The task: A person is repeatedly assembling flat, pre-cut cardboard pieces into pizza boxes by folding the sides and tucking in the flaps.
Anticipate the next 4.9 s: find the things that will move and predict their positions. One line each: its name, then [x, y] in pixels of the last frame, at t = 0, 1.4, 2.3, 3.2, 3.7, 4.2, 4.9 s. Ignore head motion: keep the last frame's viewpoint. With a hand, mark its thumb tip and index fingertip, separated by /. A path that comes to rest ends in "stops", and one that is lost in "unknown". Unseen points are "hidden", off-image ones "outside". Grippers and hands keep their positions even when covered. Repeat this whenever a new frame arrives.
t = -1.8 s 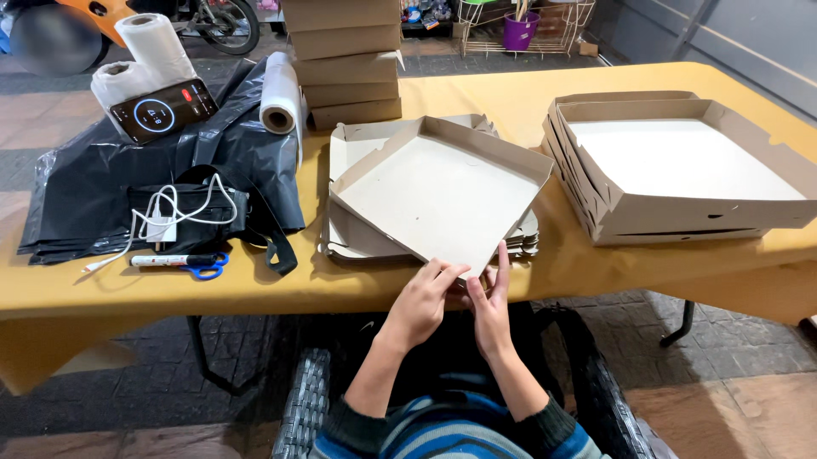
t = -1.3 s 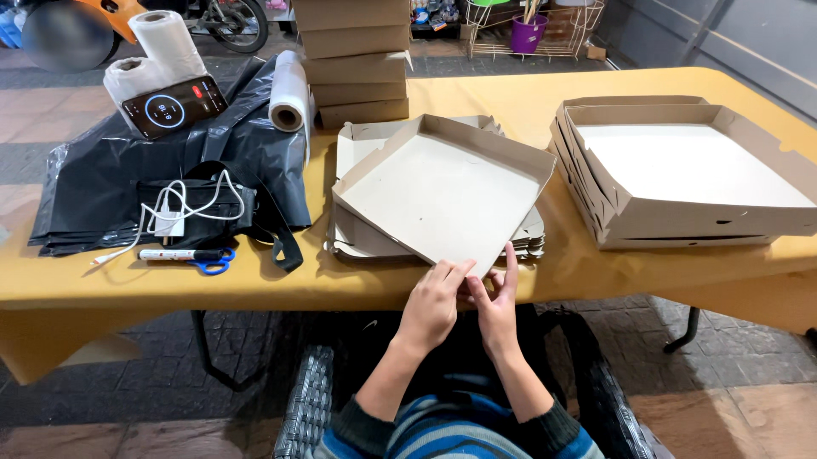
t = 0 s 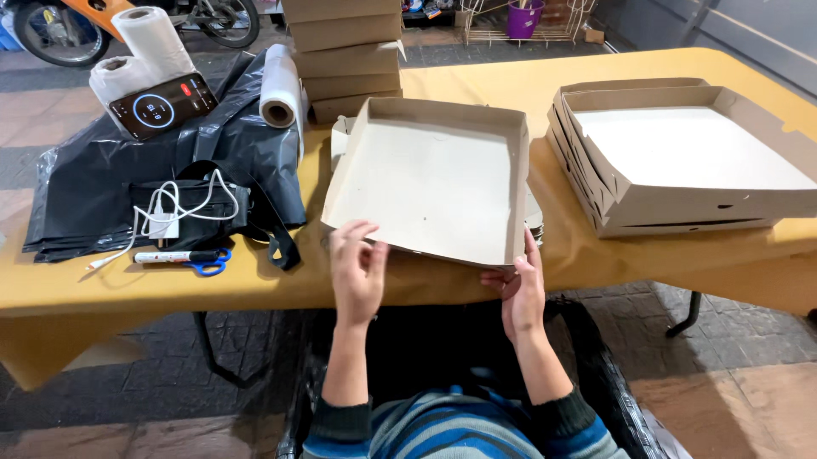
brown cardboard pizza box tray: [430, 182] [785, 139] [726, 131] [716, 126] stops
brown cardboard pizza box tray: [362, 225] [362, 225] [362, 225] [434, 180] [429, 175] [428, 192] [424, 196]
left hand: [383, 241]/[378, 228] [655, 204]/[653, 186] [644, 178]/[650, 149] [457, 231]/[456, 225] [431, 225]/[452, 213] [421, 249]/[446, 233] [429, 257]/[456, 243]
right hand: [519, 259]/[528, 227] outside outside [547, 202]/[538, 191] [549, 218]/[544, 204] [549, 231]/[541, 214] [518, 243]/[521, 235]

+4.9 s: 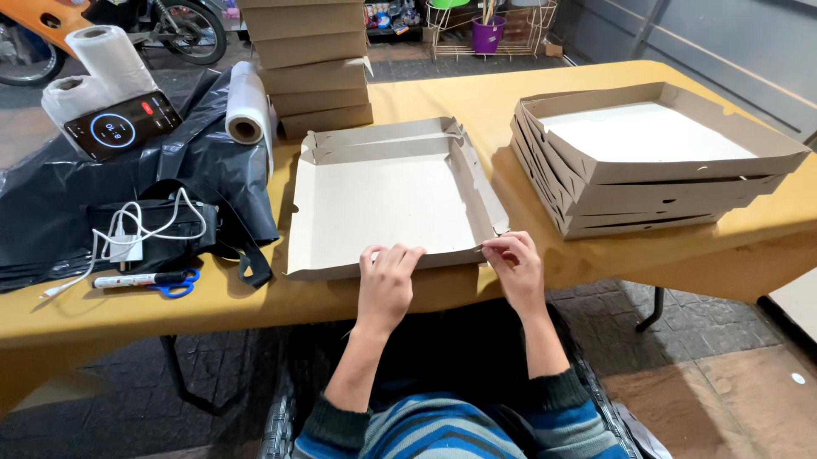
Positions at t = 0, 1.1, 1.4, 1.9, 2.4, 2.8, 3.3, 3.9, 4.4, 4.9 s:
brown cardboard pizza box tray: [387, 208] [399, 211] [394, 210] [397, 196] [405, 191] [414, 187] [416, 191] [415, 199] [429, 212] [413, 215]
left hand: [397, 268]/[423, 252] [387, 313]/[386, 303] [405, 300]/[418, 302] [422, 279]/[448, 273] [433, 280]/[453, 270] [434, 290]/[457, 260] [439, 290]/[454, 255] [377, 279]/[379, 253] [369, 298]/[370, 293] [403, 313]/[404, 308]
right hand: [482, 249]/[484, 241] [495, 245]/[497, 231] [474, 254]/[471, 241] [437, 275]/[441, 253] [437, 279]/[447, 249] [439, 273]/[455, 259] [462, 258]/[462, 248] [514, 240]/[493, 240] [548, 232]/[542, 233] [499, 246]/[526, 233]

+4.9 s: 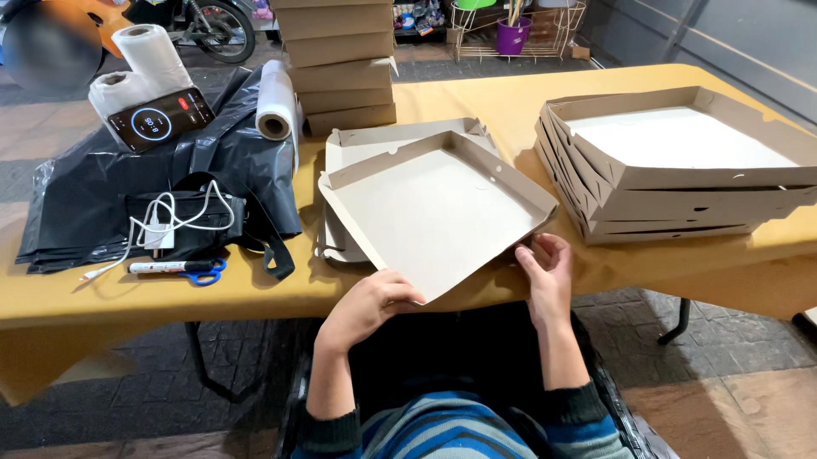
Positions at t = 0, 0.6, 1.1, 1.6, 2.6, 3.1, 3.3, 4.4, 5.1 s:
brown cardboard pizza box tray: [434, 214] [420, 200] [419, 200] [424, 197] [426, 207] [453, 211] [455, 212] [428, 198] [406, 205]
left hand: [420, 311]/[421, 307] [437, 288]/[465, 276] [443, 291]/[470, 266] [443, 280]/[467, 258] [421, 271]/[419, 262] [375, 285]/[377, 284] [381, 294]/[382, 292] [438, 280]/[445, 269] [452, 281]/[455, 279]
right hand: [519, 248]/[548, 236] [467, 266]/[487, 260] [458, 275]/[478, 259] [458, 278]/[481, 269] [513, 255]/[520, 255] [568, 239]/[564, 246] [568, 239]/[575, 244] [459, 273]/[480, 252] [469, 273]/[488, 238]

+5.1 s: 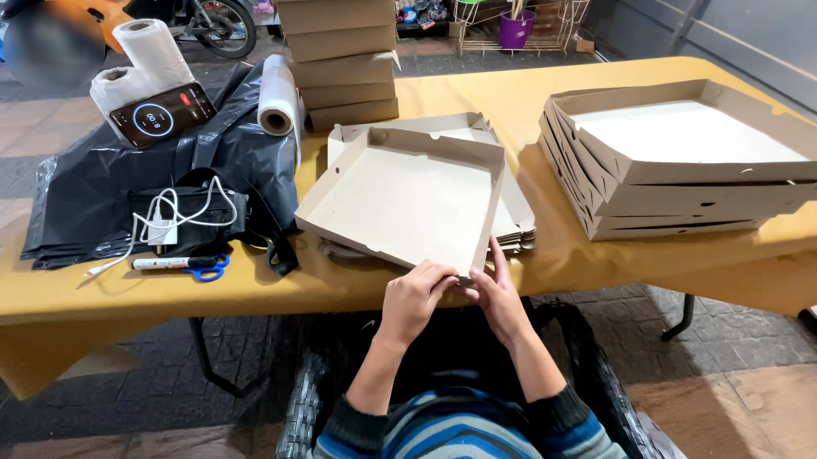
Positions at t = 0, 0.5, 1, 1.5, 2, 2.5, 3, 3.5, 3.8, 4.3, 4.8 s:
brown cardboard pizza box tray: [408, 201] [411, 195] [420, 198] [427, 197] [470, 142] [644, 81] [734, 67] [701, 111] [698, 106] stops
left hand: [455, 278]/[458, 276] [452, 281]/[469, 266] [466, 285]/[477, 265] [340, 240]/[323, 225] [374, 241]/[355, 203] [583, 197]/[558, 172] [677, 146]/[651, 137] [672, 154]/[643, 153] [662, 154]/[661, 153] [656, 166]/[668, 146] [577, 192]/[583, 168]
right hand: [472, 269]/[491, 234] [465, 273]/[495, 234] [487, 263]/[508, 238] [533, 249]/[530, 224] [633, 206]/[624, 178] outside outside outside outside outside/[816, 131] [727, 99]/[727, 95]

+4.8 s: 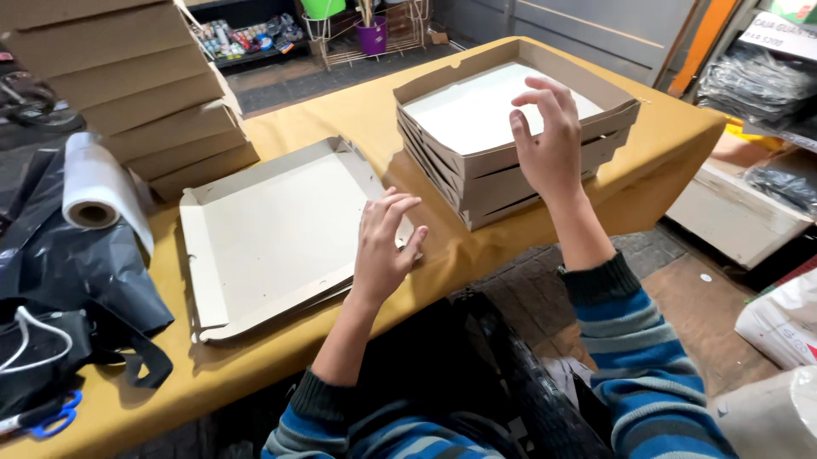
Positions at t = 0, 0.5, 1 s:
flat pre-cut cardboard box blank: [287, 238] [287, 238] [271, 239]
left hand: [423, 229]/[420, 203] [333, 285]/[329, 270] [313, 280]/[323, 266]
right hand: [516, 110]/[515, 106] [363, 229]/[352, 221] [388, 231]/[384, 212]

